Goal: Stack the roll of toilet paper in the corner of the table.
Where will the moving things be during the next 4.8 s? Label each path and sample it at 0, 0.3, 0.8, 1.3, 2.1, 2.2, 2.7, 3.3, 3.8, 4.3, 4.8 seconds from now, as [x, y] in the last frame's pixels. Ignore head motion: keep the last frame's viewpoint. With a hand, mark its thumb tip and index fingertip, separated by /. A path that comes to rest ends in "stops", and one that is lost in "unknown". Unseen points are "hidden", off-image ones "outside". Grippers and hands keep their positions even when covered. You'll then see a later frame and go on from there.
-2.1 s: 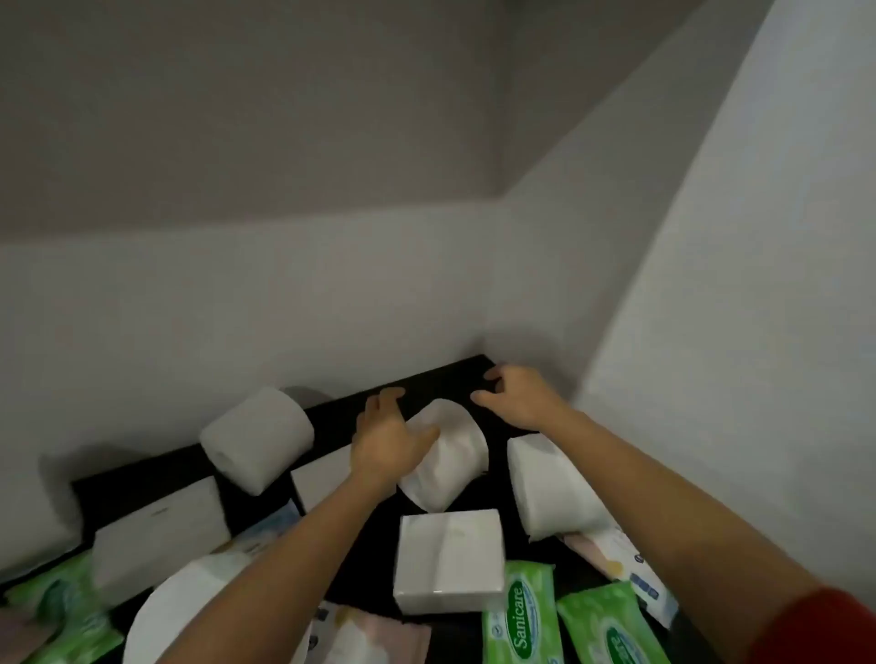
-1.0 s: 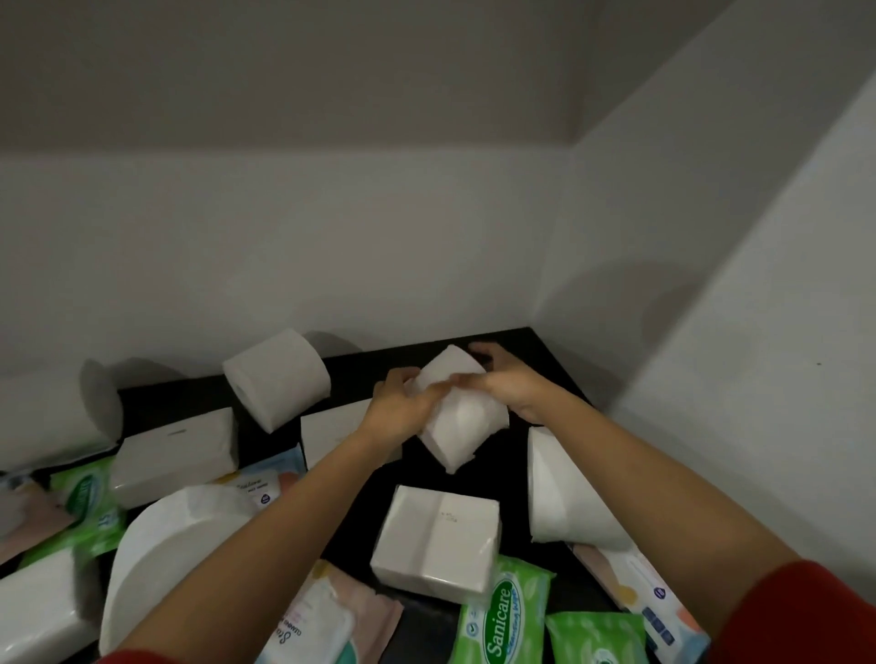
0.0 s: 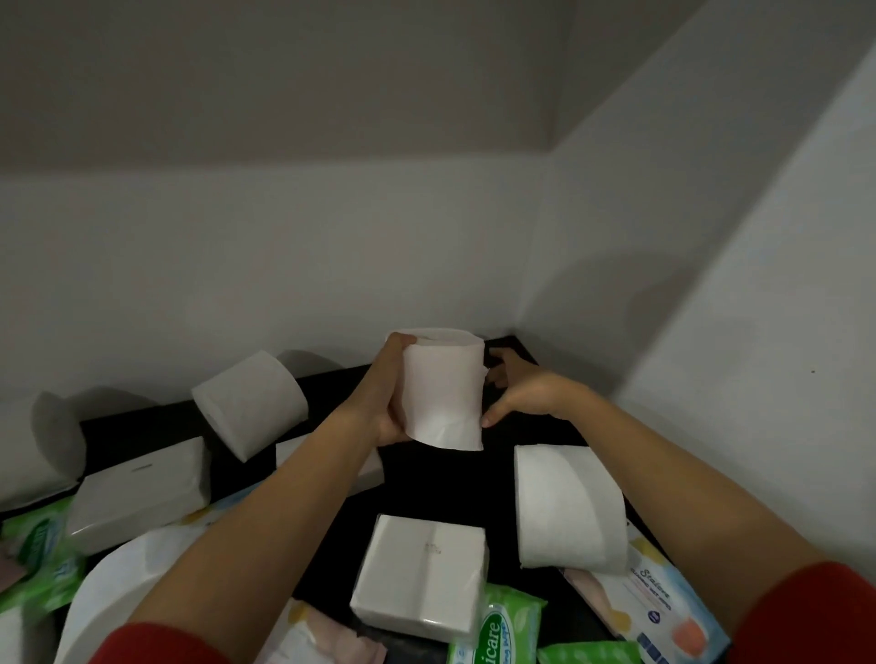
white toilet paper roll: [442, 389] [441, 379] [458, 368] [480, 361] [488, 354] [487, 354] [500, 357] [501, 362] stops
left hand: [421, 339]/[441, 363] [421, 332]/[444, 350] [439, 332]/[451, 349] [464, 331]/[474, 341] [476, 336]/[478, 336] [476, 334]/[479, 337] [484, 334]/[493, 342] [484, 342]/[474, 353] [487, 345]/[476, 351] [486, 340]/[472, 351] [486, 336]/[462, 342]
right hand: [482, 429]/[491, 353] [472, 415]/[476, 388] [504, 338]/[510, 338] [521, 345]/[506, 348] [527, 333]/[506, 339] [524, 330]/[505, 336] [499, 331]/[502, 332] [503, 342]/[502, 333] [504, 340]/[508, 342] [515, 339]/[528, 344] [514, 336]/[547, 332]

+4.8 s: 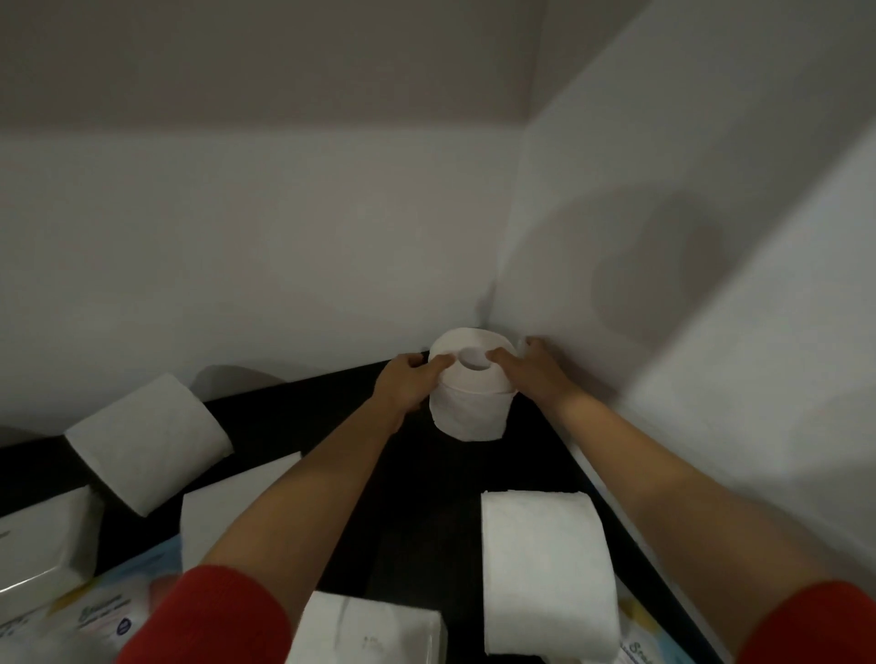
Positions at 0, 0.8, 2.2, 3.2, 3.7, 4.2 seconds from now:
white toilet paper roll: [472, 383] [470, 403] stops
white toilet paper roll: [547, 574] [547, 574] [490, 522] [483, 375] [498, 329] [492, 333]
left hand: [451, 351]/[425, 355] [458, 402]/[419, 382] [512, 509]/[481, 495] [460, 339]/[457, 350] [475, 289]/[465, 317] [474, 293]/[454, 321]
right hand: [485, 351]/[524, 342] [525, 366]/[566, 345] [464, 552]/[485, 459] [533, 374]/[507, 368] [536, 322]/[511, 322] [535, 329]/[515, 330]

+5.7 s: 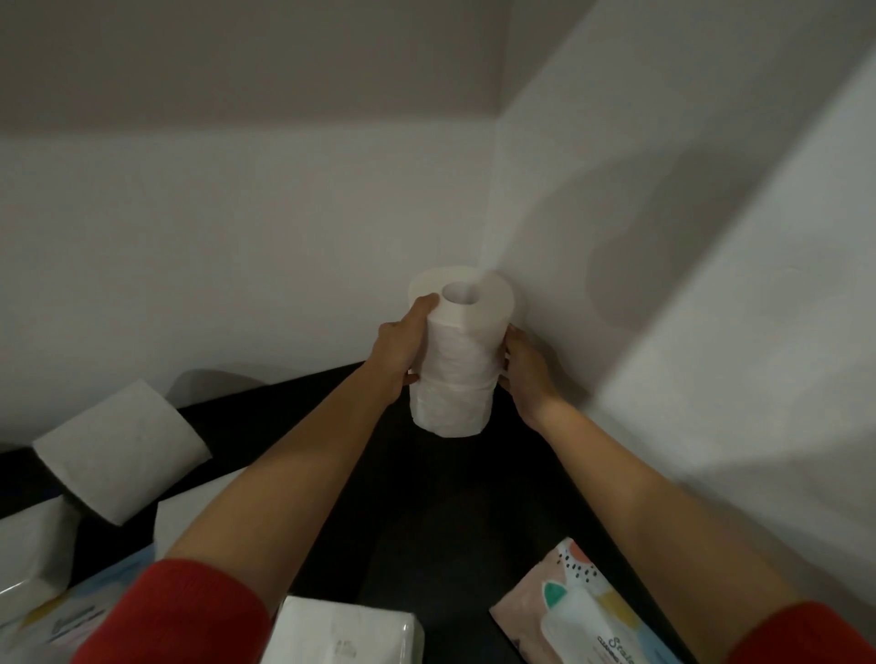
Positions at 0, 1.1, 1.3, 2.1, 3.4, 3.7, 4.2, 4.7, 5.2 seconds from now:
white toilet paper roll: [120, 452] [120, 452] [120, 452] [121, 449] [148, 450] [210, 450] [359, 484] [383, 525] [368, 546]
left hand: [434, 293]/[422, 321] [292, 357]/[257, 349] [214, 390]/[181, 375] [101, 452]/[83, 461] [106, 471]/[105, 412] [213, 491]/[213, 416] [369, 511]/[356, 438] [390, 571]/[381, 496] [278, 567]/[267, 469]
right hand: [502, 328]/[476, 329] [378, 324]/[405, 292] [294, 355]/[329, 327] [143, 434]/[172, 415] [148, 400]/[228, 393] [244, 392]/[235, 413] [389, 422]/[395, 422] [396, 483]/[424, 455] [307, 456]/[331, 415]

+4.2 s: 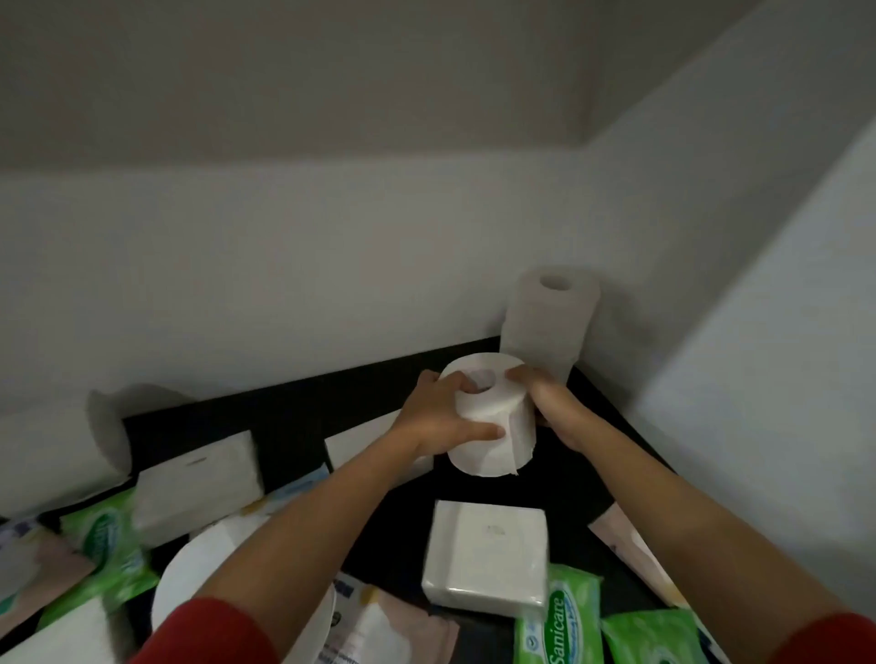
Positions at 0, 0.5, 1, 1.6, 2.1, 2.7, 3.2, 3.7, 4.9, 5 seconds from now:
white toilet paper roll: [489, 413] [506, 446] stops
white toilet paper roll: [226, 582] [226, 582] [226, 582] [226, 582] [235, 613] [295, 519] [417, 452] [488, 393] [459, 360] [461, 369]
left hand: [502, 430]/[479, 384] [514, 478]/[498, 429] [445, 461]/[425, 399] [285, 564]/[278, 481] [259, 569]/[250, 506] [272, 472]/[249, 478] [364, 368]/[369, 411] [502, 419]/[451, 313] [465, 382]/[442, 347] [463, 392]/[446, 358]
right hand: [506, 371]/[503, 377] [510, 419]/[524, 404] [454, 389]/[465, 363] [311, 464]/[329, 423] [306, 494]/[323, 457] [295, 538]/[322, 434] [418, 478]/[416, 399] [490, 393]/[482, 350] [528, 358]/[519, 370] [529, 360]/[517, 374]

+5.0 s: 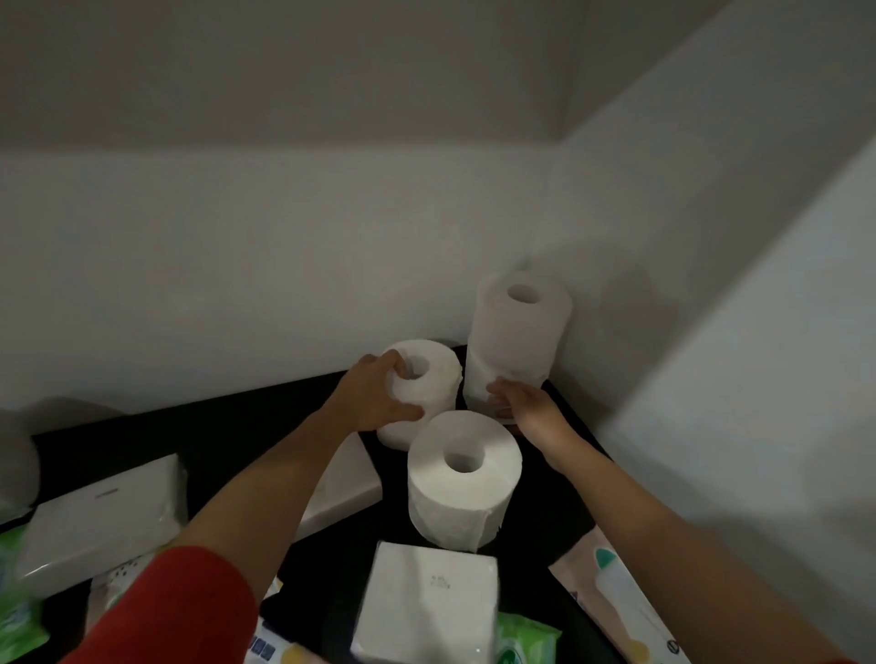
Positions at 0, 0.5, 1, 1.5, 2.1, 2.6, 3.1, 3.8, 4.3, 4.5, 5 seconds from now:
white toilet paper roll: [419, 390] [418, 395] [423, 393] [435, 389] [438, 386] [432, 383] [438, 386] [439, 384] [439, 418] stops
left hand: [422, 414]/[405, 375] [405, 431]/[380, 346] [400, 379]/[397, 379] [411, 375]/[413, 361] [428, 386]/[408, 389] [428, 377]/[405, 374] [447, 370]/[428, 365] [425, 365]/[413, 374] [429, 393]/[417, 407] [444, 431]/[432, 435] [458, 466]/[437, 447]
right hand: [495, 380]/[483, 394] [462, 385]/[456, 403] [461, 381]/[452, 385] [478, 387]/[473, 394] [474, 386]/[464, 395] [474, 383]/[467, 396] [480, 390]/[469, 410] [475, 387]/[473, 396] [472, 401]/[474, 409] [471, 420]/[475, 423] [475, 458]/[478, 452]

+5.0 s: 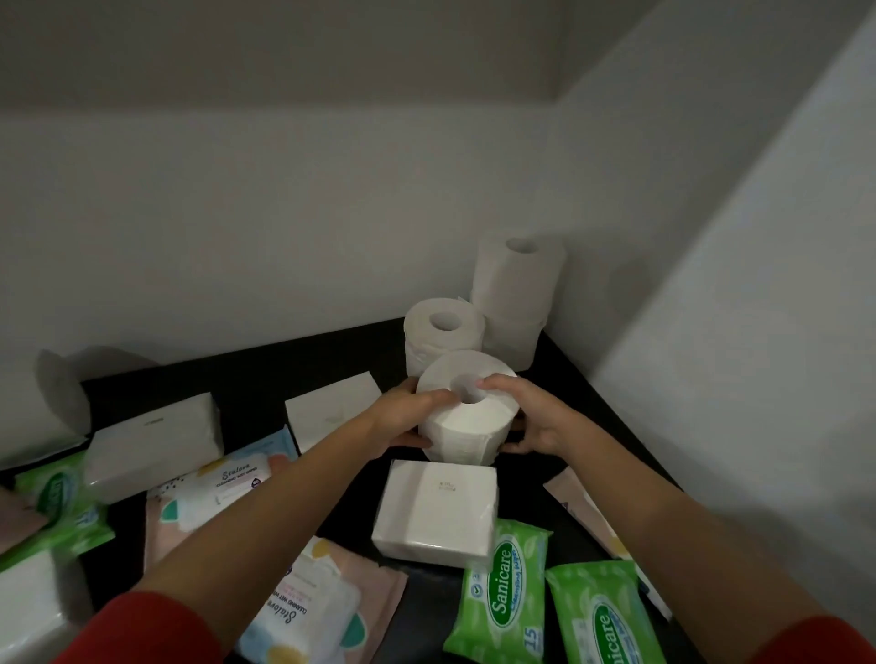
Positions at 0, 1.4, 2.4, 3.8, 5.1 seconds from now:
white toilet paper roll: [467, 407] [456, 289] [449, 292] stops
left hand: [461, 393]/[442, 383] [440, 252]/[432, 269] [429, 257]/[413, 284] [415, 255]/[418, 279] [300, 387]/[280, 368]
right hand: [476, 387]/[479, 386] [505, 310]/[490, 321] [481, 309]/[475, 319] [479, 301]/[471, 309] [370, 365]/[377, 364]

